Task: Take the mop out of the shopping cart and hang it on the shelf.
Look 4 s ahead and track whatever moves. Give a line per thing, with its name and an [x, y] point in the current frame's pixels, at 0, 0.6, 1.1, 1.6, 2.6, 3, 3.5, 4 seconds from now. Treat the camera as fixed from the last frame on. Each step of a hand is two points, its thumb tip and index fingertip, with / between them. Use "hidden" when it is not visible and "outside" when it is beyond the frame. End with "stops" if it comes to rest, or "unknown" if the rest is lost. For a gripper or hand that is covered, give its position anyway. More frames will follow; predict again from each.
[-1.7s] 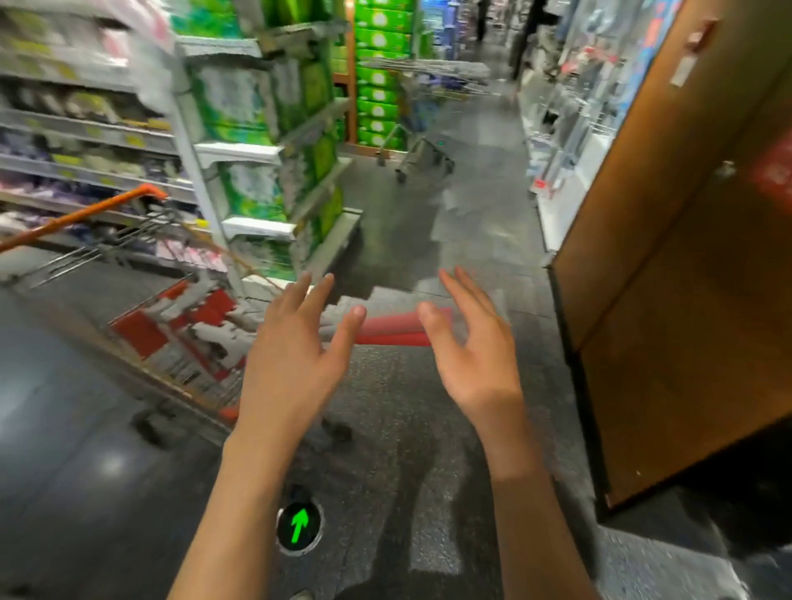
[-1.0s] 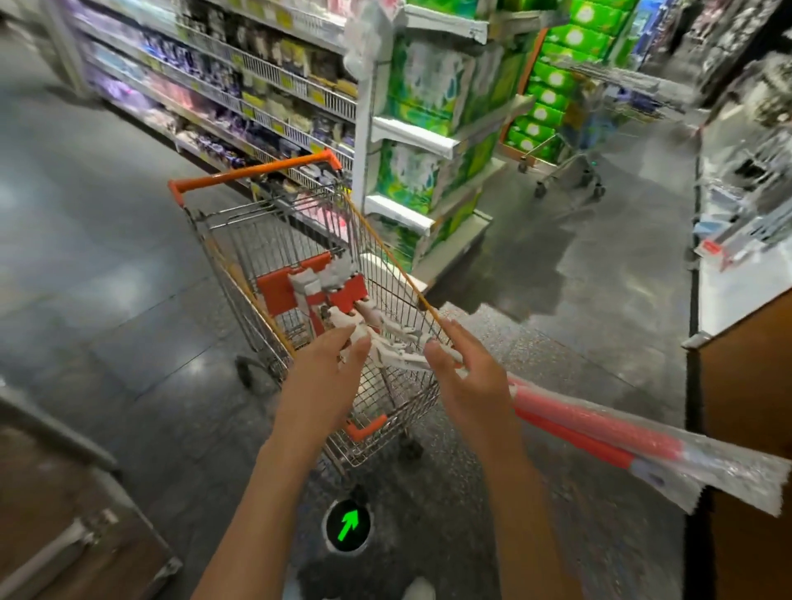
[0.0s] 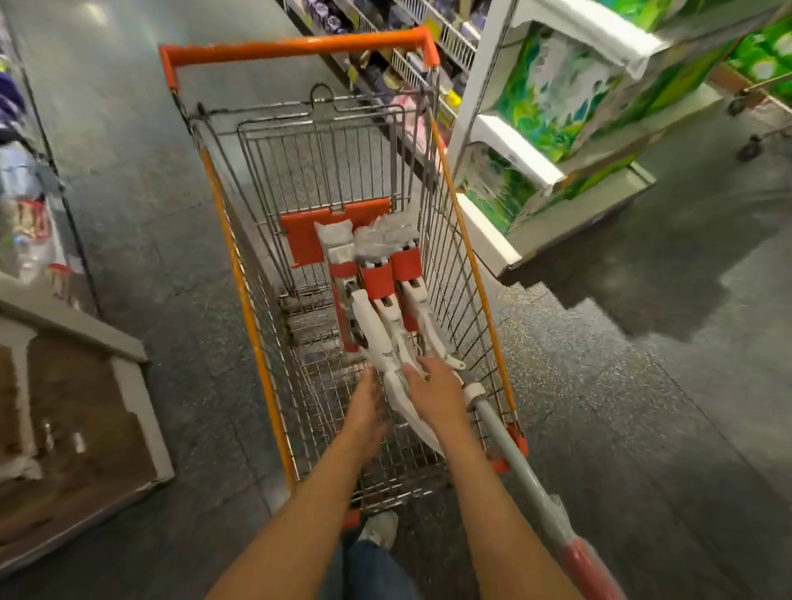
sponge mop with white Y-shaped neck: [389, 369] [389, 365] [392, 364] [412, 336] outside hidden hidden hidden
left hand: [373, 369]/[393, 378] [391, 358]/[409, 370] [390, 353]/[411, 363] [403, 319]/[423, 319] outside/[605, 512] unknown
right hand: [403, 360]/[414, 357] [394, 375]/[399, 383] [398, 373]/[404, 393] [431, 332]/[426, 366] unknown

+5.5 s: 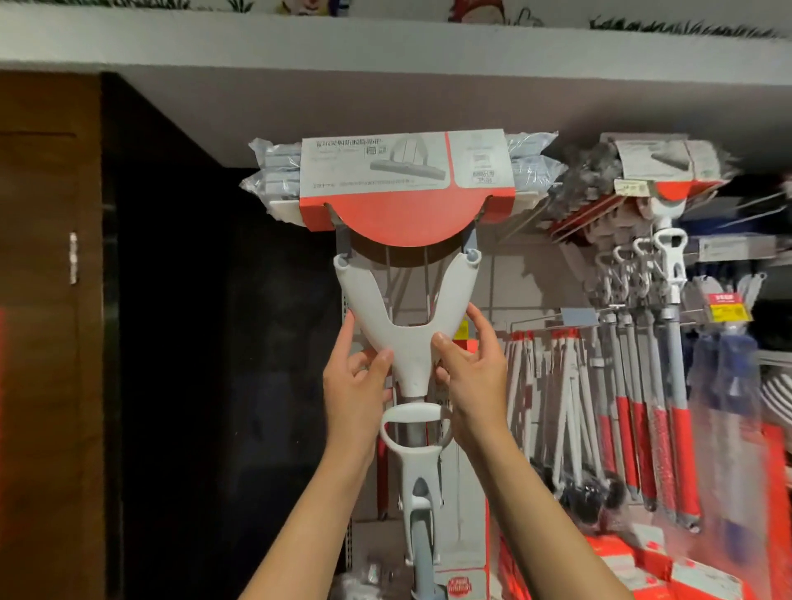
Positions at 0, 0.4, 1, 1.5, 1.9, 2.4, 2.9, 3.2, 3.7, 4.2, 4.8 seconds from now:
sponge mop with white Y-shaped neck: [415, 402] [414, 332] [401, 274] [393, 253] [392, 251] [397, 253] [388, 264] [384, 267] [386, 284] [389, 293] [390, 295]
left hand: [389, 347]/[351, 303] [400, 285]/[365, 248] [391, 234]/[361, 206] [378, 219]/[350, 192] [376, 219]/[354, 190] [382, 224]/[362, 201] [377, 240]/[356, 222] [371, 243]/[354, 225] [374, 264]/[359, 244] [370, 260]/[364, 250] [366, 255]/[372, 260]
right hand: [436, 337]/[461, 303] [440, 274]/[461, 251] [422, 228]/[438, 212] [402, 220]/[413, 206] [396, 223]/[398, 212] [404, 228]/[413, 216] [397, 239]/[409, 227] [392, 243]/[402, 230] [392, 262]/[400, 251] [400, 259]/[398, 262] [406, 240]/[402, 253]

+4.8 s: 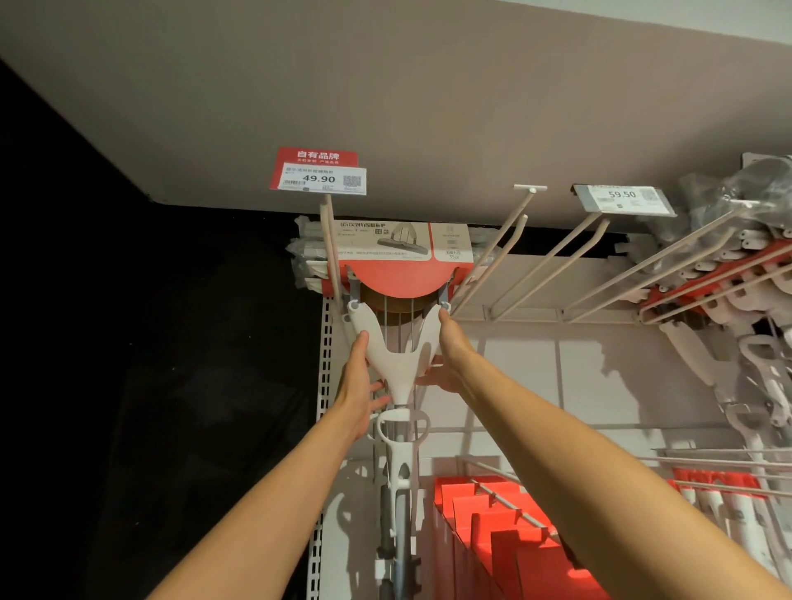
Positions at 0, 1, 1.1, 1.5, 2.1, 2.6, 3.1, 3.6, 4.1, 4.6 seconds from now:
left hand: [367, 336]/[374, 345] [353, 310]/[363, 314] [352, 308]/[373, 307] [351, 350]/[331, 294] unknown
right hand: [440, 310]/[426, 335] [441, 289]/[426, 315] [439, 284]/[418, 306] [435, 286]/[405, 279] unknown

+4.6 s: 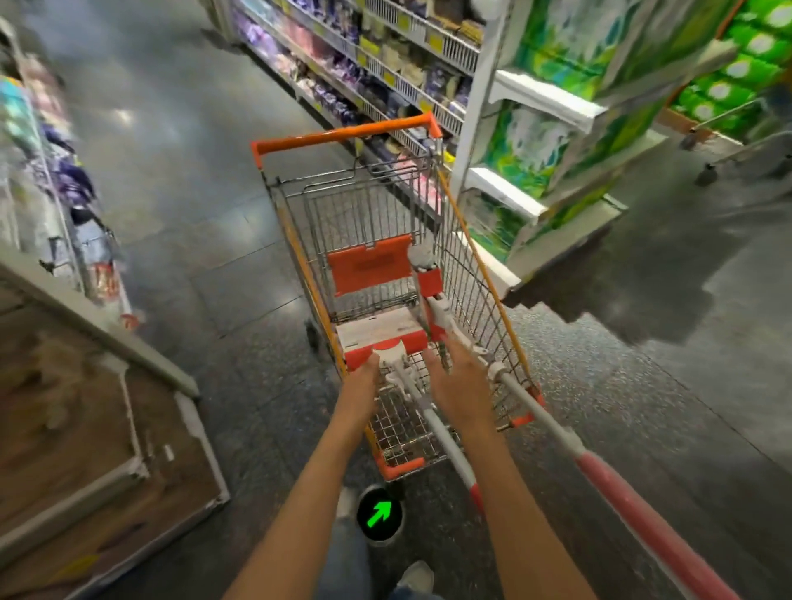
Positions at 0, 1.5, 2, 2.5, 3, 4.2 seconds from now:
sponge mop with wide head and short white neck: [415, 393] [404, 382] [403, 368] [402, 324] [422, 249] outside
left hand: [376, 349]/[376, 356] [394, 370]/[402, 377] [392, 362]/[400, 365] [388, 319]/[393, 323] [409, 249]/[413, 243] outside
right hand: [421, 344]/[431, 334] [407, 363]/[402, 374] [404, 363]/[401, 365] [400, 320]/[397, 318] [419, 249]/[415, 256] outside

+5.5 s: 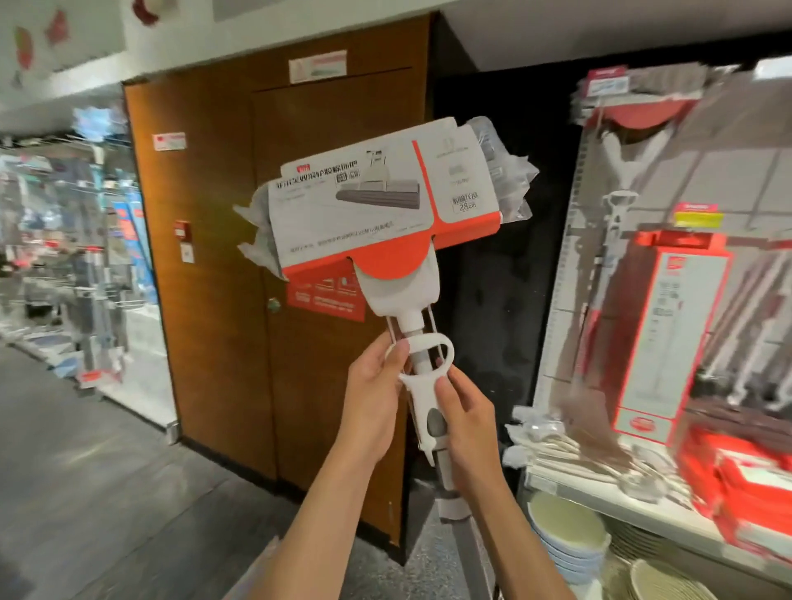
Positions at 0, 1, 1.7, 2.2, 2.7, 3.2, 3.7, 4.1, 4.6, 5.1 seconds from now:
sponge mop with wide head and short white neck: [421, 359] [681, 269] [710, 202] [674, 156] [671, 122] [680, 112] [669, 112] [652, 124] [644, 140] [641, 150]
left hand: [406, 340]/[417, 321] [669, 255]/[689, 237] [694, 195]/[690, 180] [658, 149]/[663, 135] [653, 118]/[664, 108] [666, 104]/[676, 98] [656, 104]/[666, 99] [638, 117]/[647, 114] [629, 135]/[636, 131] [627, 147]/[630, 141]
right hand: [436, 378]/[423, 360] [708, 258]/[690, 245] [738, 197]/[724, 186] [697, 149]/[681, 146] [694, 115]/[675, 116] [698, 105]/[682, 109] [684, 108]/[672, 112] [666, 118]/[658, 119] [655, 138]/[648, 137] [651, 150]/[644, 148]

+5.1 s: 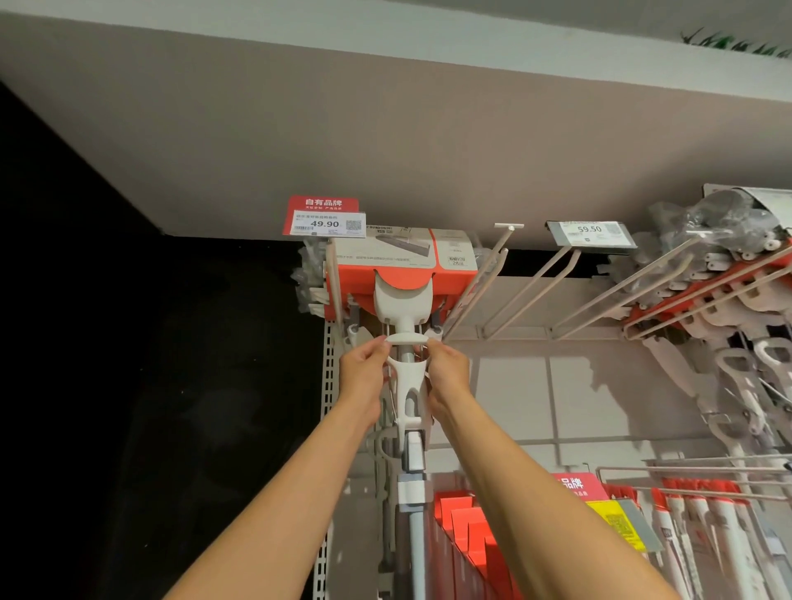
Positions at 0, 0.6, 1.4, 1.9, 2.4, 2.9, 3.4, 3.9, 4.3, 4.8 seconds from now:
sponge mop with wide head and short white neck: [407, 353] [404, 361] [457, 383] [457, 383] [457, 383] hidden hidden hidden hidden hidden
left hand: [384, 346]/[386, 338] [381, 354]/[393, 350] [374, 430]/[412, 435] unknown
right hand: [422, 352]/[412, 349] [423, 353]/[412, 360] [500, 417]/[440, 394] unknown

